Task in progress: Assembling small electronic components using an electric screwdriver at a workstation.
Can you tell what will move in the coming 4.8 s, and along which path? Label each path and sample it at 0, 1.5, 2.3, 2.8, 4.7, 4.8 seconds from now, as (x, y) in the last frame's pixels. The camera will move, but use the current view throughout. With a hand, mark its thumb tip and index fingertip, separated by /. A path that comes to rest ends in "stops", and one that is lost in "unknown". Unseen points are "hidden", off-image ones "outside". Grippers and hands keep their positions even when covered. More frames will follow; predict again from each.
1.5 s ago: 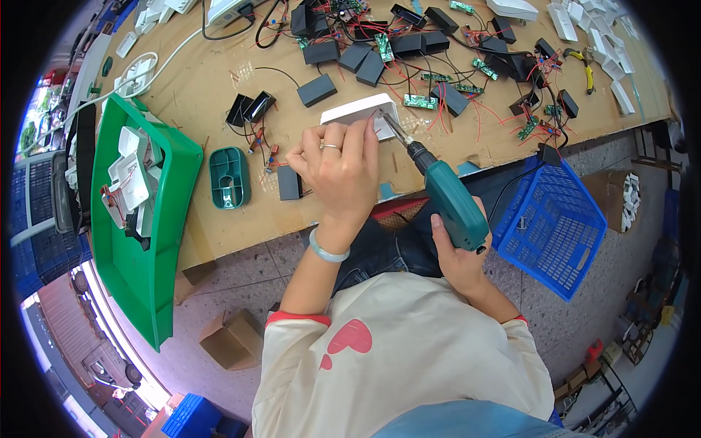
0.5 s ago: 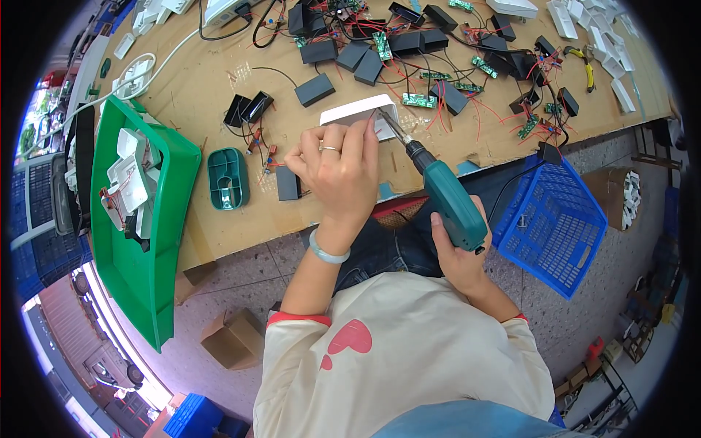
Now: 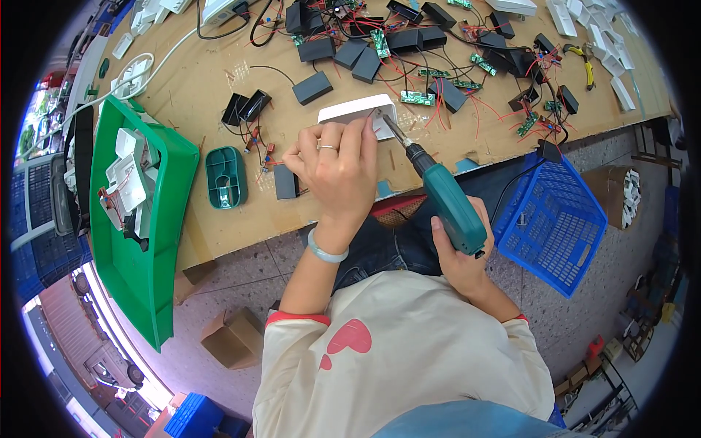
teal soldering gun: (450, 203) (451, 200) (451, 201) (468, 216) (469, 229) (468, 228)
left hand: (368, 127)/(362, 122) (369, 127)/(365, 124) (369, 125)/(365, 123) (371, 125)/(365, 123) (370, 141)/(370, 133) (370, 140)/(369, 133)
right hand: (433, 220)/(443, 205) (432, 218)/(442, 202) (433, 220)/(443, 202) (441, 233)/(451, 217) (442, 244)/(451, 228) (442, 244)/(450, 228)

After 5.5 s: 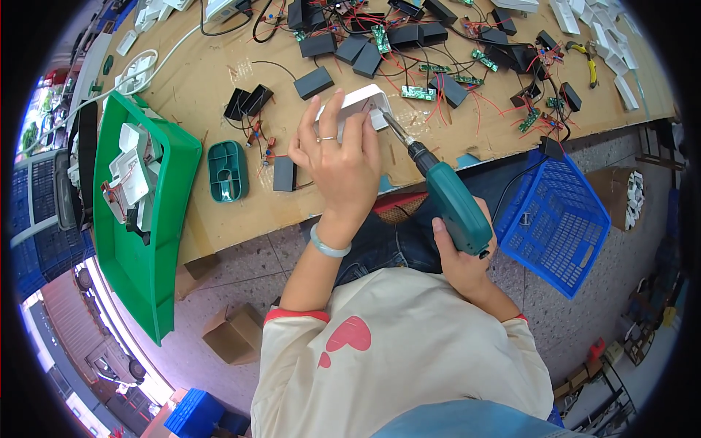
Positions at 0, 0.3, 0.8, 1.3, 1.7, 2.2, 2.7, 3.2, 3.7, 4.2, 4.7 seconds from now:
teal soldering gun: (455, 203) (450, 192) (451, 192) (449, 191) (450, 194) (452, 194) (494, 210) (501, 209) (521, 199) (545, 174) (572, 190)
white plastic casing: (356, 109) (356, 109) (357, 109) (355, 110) (356, 110) (356, 110) (356, 111) (359, 111) (139, 140) (111, 188) (111, 188)
black battery box with wires: (285, 174) (285, 174) (285, 174) (285, 174) (285, 174) (285, 174) (285, 174) (285, 174) (228, 156) hidden hidden
left hand: (367, 123)/(363, 122) (366, 122)/(362, 121) (367, 123)/(361, 123) (367, 122)/(361, 123) (366, 123)/(361, 122) (366, 122)/(362, 122) (364, 122)/(360, 122) (358, 118)/(353, 114) (133, 156)/(138, 143) (111, 122)/(93, 130) outside
right hand: (434, 221)/(445, 203) (431, 213)/(441, 195) (432, 213)/(440, 194) (431, 212)/(439, 196) (434, 211)/(441, 196) (434, 216)/(442, 200) (461, 229)/(470, 203) (468, 230)/(476, 202) (492, 215)/(499, 189) (515, 186)/(523, 165) (543, 192)/(552, 171)

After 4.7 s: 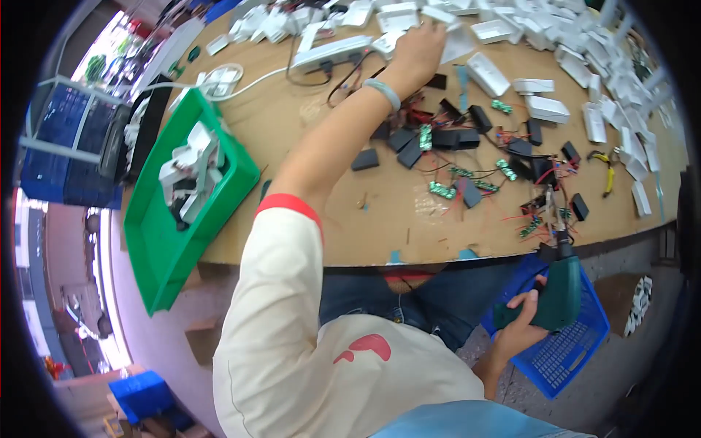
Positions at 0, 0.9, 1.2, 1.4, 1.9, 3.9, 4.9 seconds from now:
teal soldering gun: (560, 290) (537, 280) (530, 286) (513, 300) (468, 280) (456, 272) (471, 290)
white plastic casing: (451, 44) (397, 191) (397, 191) (397, 191) (399, 188) hidden (402, 191)
black battery box with wires: (319, 157) (319, 157) (319, 157) (323, 170) (328, 177) stops
left hand: (427, 46)/(431, 36) (307, 228)/(320, 208) (335, 222)/(339, 213) (347, 206)/(346, 199) (399, 195)/(395, 192) unknown
right hand: (532, 289)/(546, 272) (505, 286)/(522, 266) (497, 295)/(513, 273) (479, 307)/(492, 287) (446, 294)/(457, 280) (438, 283)/(449, 273) (444, 302)/(454, 289)

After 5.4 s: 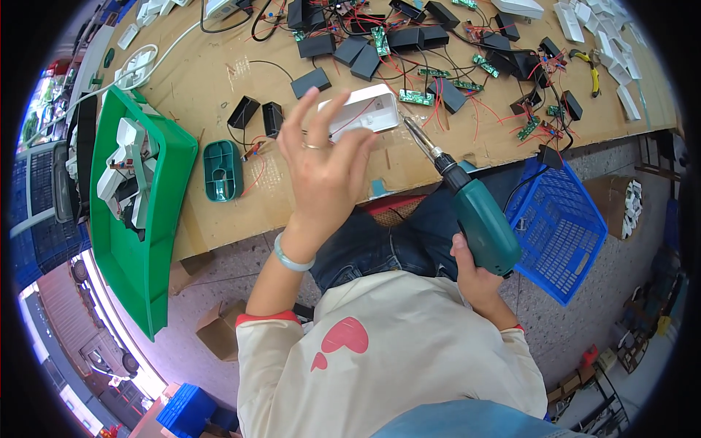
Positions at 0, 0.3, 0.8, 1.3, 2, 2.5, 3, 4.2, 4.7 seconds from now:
teal soldering gun: (484, 221) (481, 222) (477, 217) (464, 204) (455, 191) (451, 191) (453, 194) stops
left hand: (372, 147)/(366, 139) (362, 140)/(359, 135) (365, 135)/(364, 133) (370, 118)/(362, 112) stops
right hand: (449, 239)/(458, 222) (446, 241)/(455, 225) (444, 236)/(453, 220) (440, 224)/(449, 207) (436, 211)/(445, 193) stops

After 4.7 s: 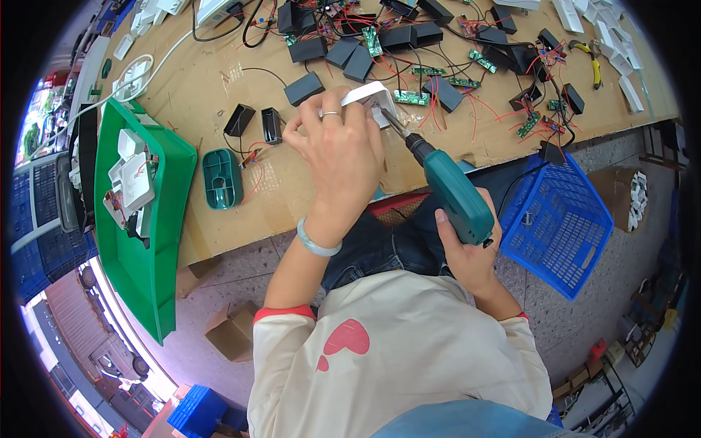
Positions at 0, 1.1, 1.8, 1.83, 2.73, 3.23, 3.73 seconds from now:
teal soldering gun: (456, 193) (498, 206) (511, 185) (511, 184) (567, 177) (541, 175) (541, 180)
white plastic casing: (364, 106) (357, 105) (78, 216) (85, 208) (112, 200) stops
white plastic casing: hidden hidden hidden hidden outside (363, 108) (352, 114)
left hand: (367, 119)/(360, 115) (352, 113)/(345, 108) (77, 220)/(80, 214) (83, 208)/(87, 206) (368, 1)/outside (359, 158)/(361, 134) (244, 134)/(242, 118)
right hand: (438, 213)/(447, 198) (468, 226)/(478, 203) (480, 207)/(489, 183) (481, 207)/(490, 183) (539, 185)/(552, 164) (514, 185)/(520, 162) (508, 195)/(518, 170)

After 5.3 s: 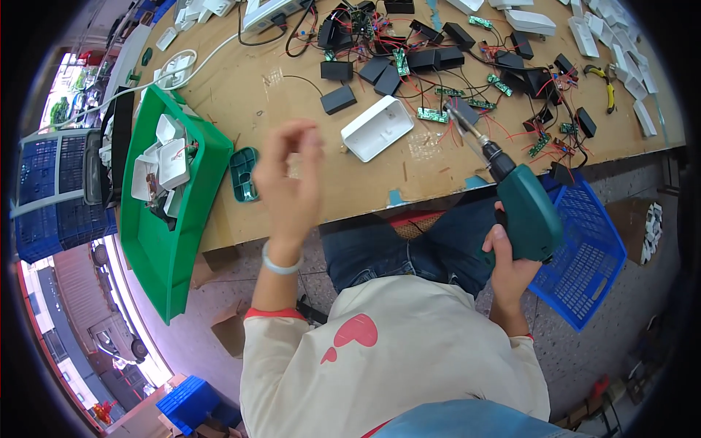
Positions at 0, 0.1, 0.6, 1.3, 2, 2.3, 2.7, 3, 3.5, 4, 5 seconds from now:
teal soldering gun: (528, 209) (517, 214) (498, 212) (512, 227) (503, 231) (494, 228) (472, 215) (474, 214) (466, 213) stops
white plastic casing: (377, 128) (377, 128) (384, 121) (370, 144) (370, 144) (378, 140) stops
black battery box with wires: hidden (305, 139) (305, 139) (298, 151) (319, 145) (317, 137) stops
left hand: (308, 138)/(310, 135) (366, 147)/(366, 139) (375, 134)/(371, 127) (318, 137)/(316, 128) (375, 164)/(368, 159) (381, 146)/(370, 143) (382, 142)/(376, 139) stops
right hand: (496, 229)/(508, 201) (486, 235)/(497, 207) (471, 234)/(479, 211) (480, 247)/(485, 222) (467, 249)/(477, 233) (464, 247)/(472, 232) (451, 235)/(458, 218) (450, 233)/(458, 218) (447, 232)/(454, 218) stops

